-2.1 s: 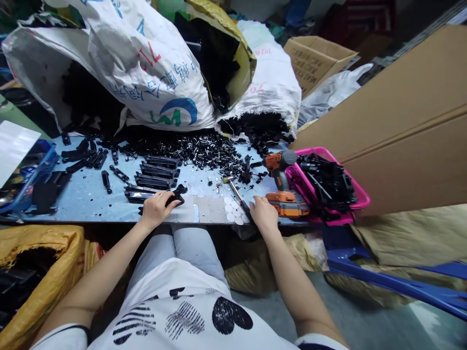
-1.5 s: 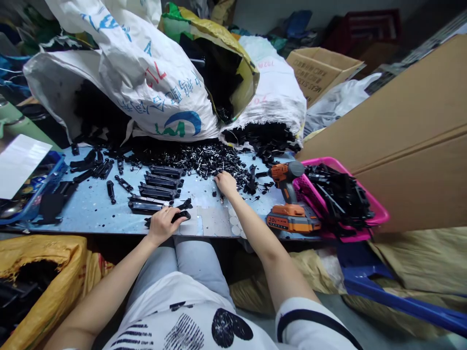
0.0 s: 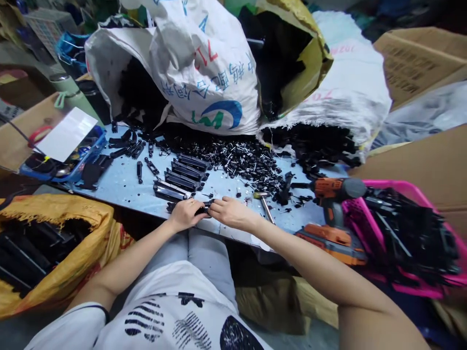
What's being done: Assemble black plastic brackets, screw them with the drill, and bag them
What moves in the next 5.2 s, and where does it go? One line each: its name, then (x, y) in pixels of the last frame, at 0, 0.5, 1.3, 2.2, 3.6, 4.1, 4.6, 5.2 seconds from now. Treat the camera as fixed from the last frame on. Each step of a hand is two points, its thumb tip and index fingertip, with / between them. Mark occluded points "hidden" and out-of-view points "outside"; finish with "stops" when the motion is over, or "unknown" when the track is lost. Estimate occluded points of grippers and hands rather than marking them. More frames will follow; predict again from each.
black plastic bracket assembly: (201, 210) (203, 212) (205, 216) (198, 213) (192, 214) (186, 218) (176, 212) (171, 214)
bunch of black plastic brackets: (182, 177) (182, 177) (182, 177) (182, 177) (182, 177) (182, 177) (182, 177) (179, 186)
small metal pin: (209, 204) (211, 210) hidden (206, 197) (207, 195) (198, 193) hidden hidden
left hand: (208, 215)/(203, 209) (209, 218)/(204, 211) (206, 223)/(209, 210) (199, 201)/(199, 192) (198, 199)/(198, 191) (191, 196)/(192, 188) (166, 199)/(164, 193) (158, 186)/(156, 187)
right hand: (212, 216)/(213, 214) (216, 220)/(210, 214) (209, 198)/(206, 193) (211, 204)/(209, 199) (209, 204)/(206, 198) (200, 197)/(198, 199) (180, 216)/(183, 202) (182, 211)/(178, 198)

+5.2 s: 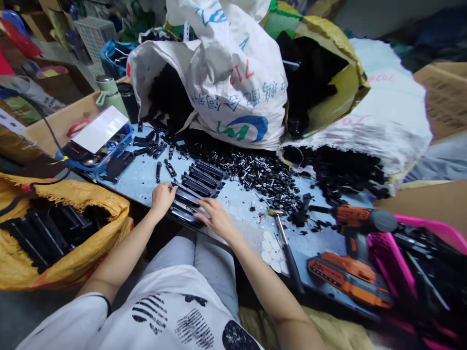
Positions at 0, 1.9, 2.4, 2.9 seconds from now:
bunch of black plastic brackets: (197, 190) (151, 221) (22, 232) (52, 222)
left hand: (176, 186)/(174, 186) (155, 235)/(148, 224) unknown
right hand: (197, 214)/(195, 201) (155, 223)/(159, 200) (38, 223)/(61, 212) (91, 195)/(83, 174)

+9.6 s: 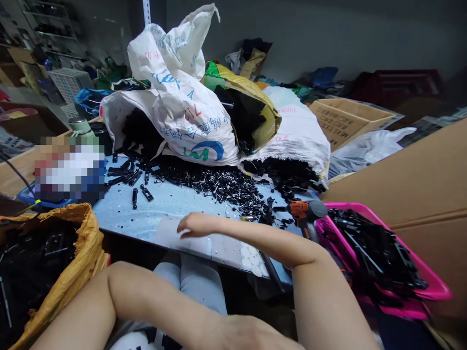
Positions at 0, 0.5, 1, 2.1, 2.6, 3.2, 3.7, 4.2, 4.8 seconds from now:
black plastic bracket housing: hidden hidden hidden (199, 234) (203, 229) (195, 233) (194, 231) (191, 233) (189, 235)
short black plastic lever: (135, 198) (135, 198) (137, 189) (186, 224) (192, 223) hidden hidden (174, 227) (173, 228)
right hand: (181, 242)/(178, 239) (242, 143)/(244, 149) unknown

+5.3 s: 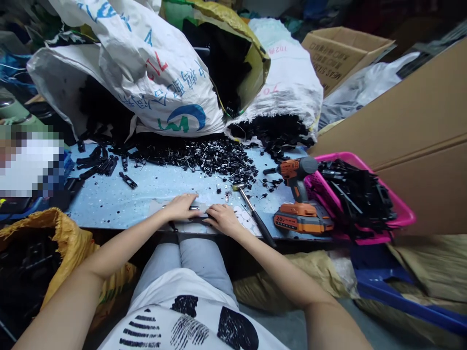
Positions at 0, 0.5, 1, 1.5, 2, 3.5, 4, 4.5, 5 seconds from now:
black plastic bracket housing: (186, 209) (185, 209) (185, 209) (185, 211) (184, 211) (176, 215) (189, 215) (195, 244) (189, 206)
thin black plastic strip: (202, 217) (209, 218) (209, 218) (209, 218) (209, 218) (209, 218) (204, 219) (203, 235) hidden
small metal pin: hidden (187, 179) (167, 204) (172, 205) hidden hidden hidden hidden hidden
small metal pin: hidden hidden (212, 181) (201, 205) hidden hidden hidden hidden hidden
left hand: (198, 205)/(197, 194) (187, 178)/(185, 179) (167, 202)/(165, 206) (172, 204)/(170, 204) (176, 218)/(176, 210) (177, 220)/(171, 224) (192, 214)/(186, 212) (188, 230)/(185, 237) (195, 219)/(194, 198)
right hand: (204, 220)/(207, 214) (212, 178)/(212, 174) (211, 182)/(210, 178) (203, 205)/(201, 207) (201, 213)/(196, 210) (179, 214)/(169, 204) (207, 222)/(219, 217) (216, 247)/(218, 242) (200, 165)/(200, 158)

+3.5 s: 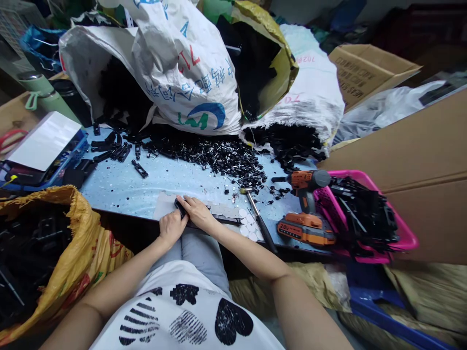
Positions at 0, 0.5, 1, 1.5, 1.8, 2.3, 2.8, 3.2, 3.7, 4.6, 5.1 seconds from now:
black plastic bracket housing: (184, 209) (197, 211) (205, 239) (199, 202) (185, 170) stops
short black plastic lever: (139, 169) (139, 169) (139, 169) (139, 169) (139, 169) (141, 166) (147, 165) (176, 201) (180, 197) (178, 196) (194, 202)
black plastic bracket housing: hidden hidden hidden hidden hidden hidden (260, 116) (210, 207) (207, 201) (221, 208) (209, 209)
thin black plastic strip: (225, 220) (215, 216) (220, 234) hidden hidden hidden hidden hidden hidden hidden hidden
left hand: (186, 214)/(179, 217) (202, 210)/(195, 207) (203, 224)/(196, 232) (206, 215)/(205, 195) (199, 177)/(196, 164) (148, 169)/(140, 173) (152, 167)/(145, 162) (170, 199)/(175, 200) (181, 199)/(184, 196) (180, 198)/(180, 192) (196, 204)/(198, 193)
right hand: (188, 209)/(180, 197) (215, 220)/(226, 217) (230, 245)/(228, 240) (217, 163)/(218, 157) (256, 116)/(258, 110) (258, 123)/(266, 119) (265, 119)/(263, 121) (227, 206)/(222, 204) (203, 199)/(202, 187) (226, 214)/(229, 203) (208, 201)/(205, 187)

